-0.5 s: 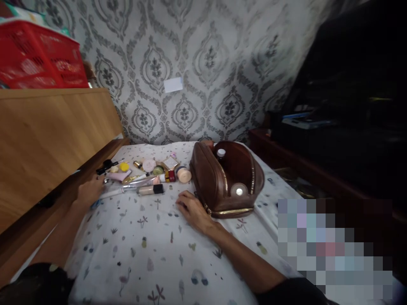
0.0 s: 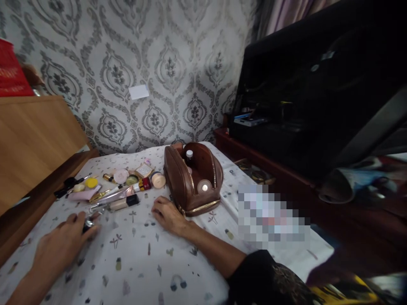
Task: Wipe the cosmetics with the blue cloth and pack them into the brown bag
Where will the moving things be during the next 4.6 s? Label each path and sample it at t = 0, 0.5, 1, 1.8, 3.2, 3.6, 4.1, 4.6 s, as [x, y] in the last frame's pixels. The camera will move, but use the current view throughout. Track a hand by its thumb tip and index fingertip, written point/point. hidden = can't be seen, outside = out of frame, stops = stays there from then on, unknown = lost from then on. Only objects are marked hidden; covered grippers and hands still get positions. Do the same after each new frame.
blue cloth: [79, 234] [106, 231] [139, 215] [132, 217] [127, 220] [126, 225] [137, 223] [144, 215]
dark bottle with silver cap: [88, 224] [114, 224] [142, 222] [137, 221] [138, 223] [139, 222] [144, 221] [152, 215]
left hand: [93, 224]/[87, 225] [120, 227]/[116, 221] [146, 201]/[145, 197] [131, 215]/[134, 215] [124, 217]/[130, 207] [132, 218]/[133, 216] [144, 230]/[141, 216] [152, 219]/[143, 215]
right hand: [154, 213]/[152, 216] [149, 215]/[148, 211] [149, 215]/[148, 216] [148, 220]/[151, 218] [146, 221]/[148, 214] [145, 222]/[148, 214] [144, 223]/[148, 215] [146, 209]/[153, 213]

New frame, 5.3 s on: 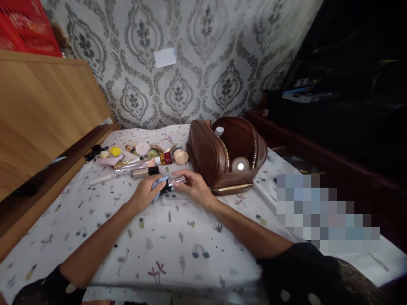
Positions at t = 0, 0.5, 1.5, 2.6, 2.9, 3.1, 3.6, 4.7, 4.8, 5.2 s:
blue cloth: [159, 184] [153, 189] [159, 189] [152, 194] [149, 195] [150, 194] [151, 193] [152, 184] [153, 185] [163, 191]
left hand: [165, 180]/[165, 186] [156, 172]/[154, 187] [161, 171]/[160, 183] [159, 172]/[167, 177] [159, 175]/[167, 177] [160, 175]/[166, 177] [161, 175]/[163, 176] [151, 166]/[156, 168] [152, 170]/[155, 168] [166, 181]/[166, 168]
right hand: [172, 184]/[172, 176] [170, 186]/[171, 180] [164, 194]/[168, 183] [172, 176]/[165, 193] [170, 184]/[164, 194] [167, 189]/[166, 191] [162, 200]/[170, 186] [173, 178]/[173, 177] [173, 178]/[173, 177] [172, 182]/[170, 183]

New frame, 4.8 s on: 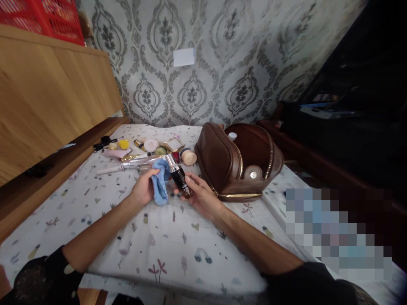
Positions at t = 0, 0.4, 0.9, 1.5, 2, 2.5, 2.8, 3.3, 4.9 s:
blue cloth: [160, 181] [172, 189] [168, 188] [165, 186] [167, 188] [167, 190] [167, 191] [157, 183] [153, 179]
dark bottle with silver cap: [178, 176] [176, 178] [172, 178] [172, 179] [173, 178] [170, 179] stops
left hand: [161, 166]/[164, 165] [176, 179]/[176, 166] [173, 170]/[173, 174] [162, 165]/[174, 170] [172, 171]/[172, 171] unknown
right hand: [184, 177]/[182, 176] [182, 181]/[178, 182] [173, 190]/[175, 185] [175, 186]/[172, 191] [171, 195]/[175, 188] [174, 189]/[172, 191] [171, 193]/[171, 187] [173, 192]/[169, 192] [175, 189]/[174, 190]

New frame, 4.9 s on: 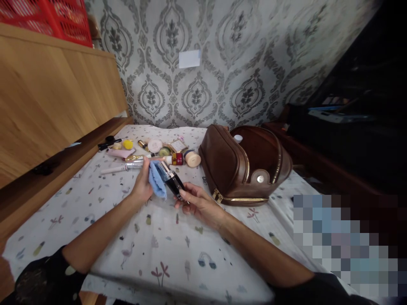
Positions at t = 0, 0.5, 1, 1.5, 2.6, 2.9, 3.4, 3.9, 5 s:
blue cloth: [157, 180] [164, 187] [163, 190] [161, 190] [161, 185] [173, 200] [165, 202] [176, 207] hidden
dark bottle with silver cap: [174, 182] [172, 184] [173, 188] [172, 189] [175, 181] [176, 183] [171, 184] [177, 175] [184, 187]
left hand: [149, 153]/[163, 160] [156, 159]/[165, 168] [162, 162]/[163, 174] [160, 162]/[162, 175] [156, 158]/[165, 162] [174, 174]/[175, 171] [164, 165]/[170, 180] [184, 187]/[184, 181] unknown
right hand: [179, 191]/[178, 192] [177, 191]/[173, 199] [176, 196]/[176, 195] [177, 195]/[174, 197] [186, 183]/[181, 194] [183, 186]/[177, 191] [175, 195]/[174, 196] [176, 193]/[176, 197] [186, 182]/[183, 184]

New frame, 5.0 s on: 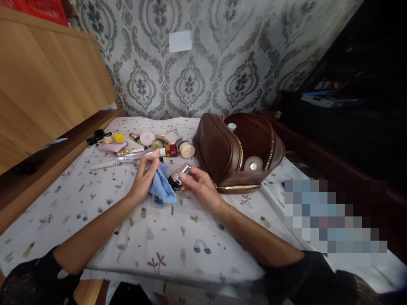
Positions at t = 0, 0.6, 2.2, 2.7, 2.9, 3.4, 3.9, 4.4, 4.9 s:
blue cloth: hidden [170, 193] hidden hidden hidden [194, 158] [214, 139] [187, 174] [191, 178]
dark bottle with silver cap: [177, 179] [179, 176] [178, 169] [182, 171] [182, 168] [221, 160] [268, 110] [239, 115] [234, 116]
right hand: [179, 173]/[177, 175] [181, 171]/[182, 175] [191, 170]/[188, 167] [178, 175]/[183, 167] [181, 174]/[185, 165] [272, 168]/[264, 152] [291, 96]/[286, 94] [250, 122]/[245, 117] [241, 128]/[234, 124]

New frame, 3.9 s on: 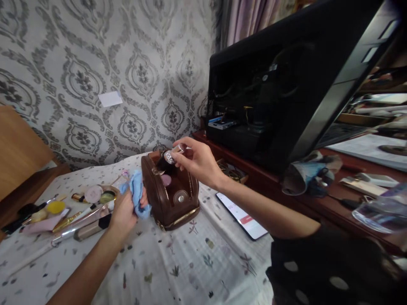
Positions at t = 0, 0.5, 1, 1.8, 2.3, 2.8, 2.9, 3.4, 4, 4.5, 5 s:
blue cloth: [137, 193] [131, 228] [134, 232] [136, 232] [136, 232] [124, 240] [129, 245] [107, 242] [101, 240] [105, 241] [109, 238]
left hand: [143, 177]/[139, 192] [136, 209]/[133, 214] [140, 212]/[139, 218] [141, 213]/[139, 220] [140, 213]/[139, 220] [115, 210]/[130, 213] [118, 215]/[128, 217] [105, 220]/[108, 216] [102, 221]/[106, 213] [107, 222]/[107, 216] [110, 224]/[110, 217]
right hand: [171, 154]/[171, 149] [171, 161]/[169, 156] [170, 165]/[166, 161] [168, 163]/[167, 160] [156, 167]/[161, 171] [123, 236]/[120, 224] [125, 233]/[125, 235] [112, 223]/[113, 221] [117, 203]/[114, 197] [117, 208]/[113, 198] [116, 210]/[112, 201]

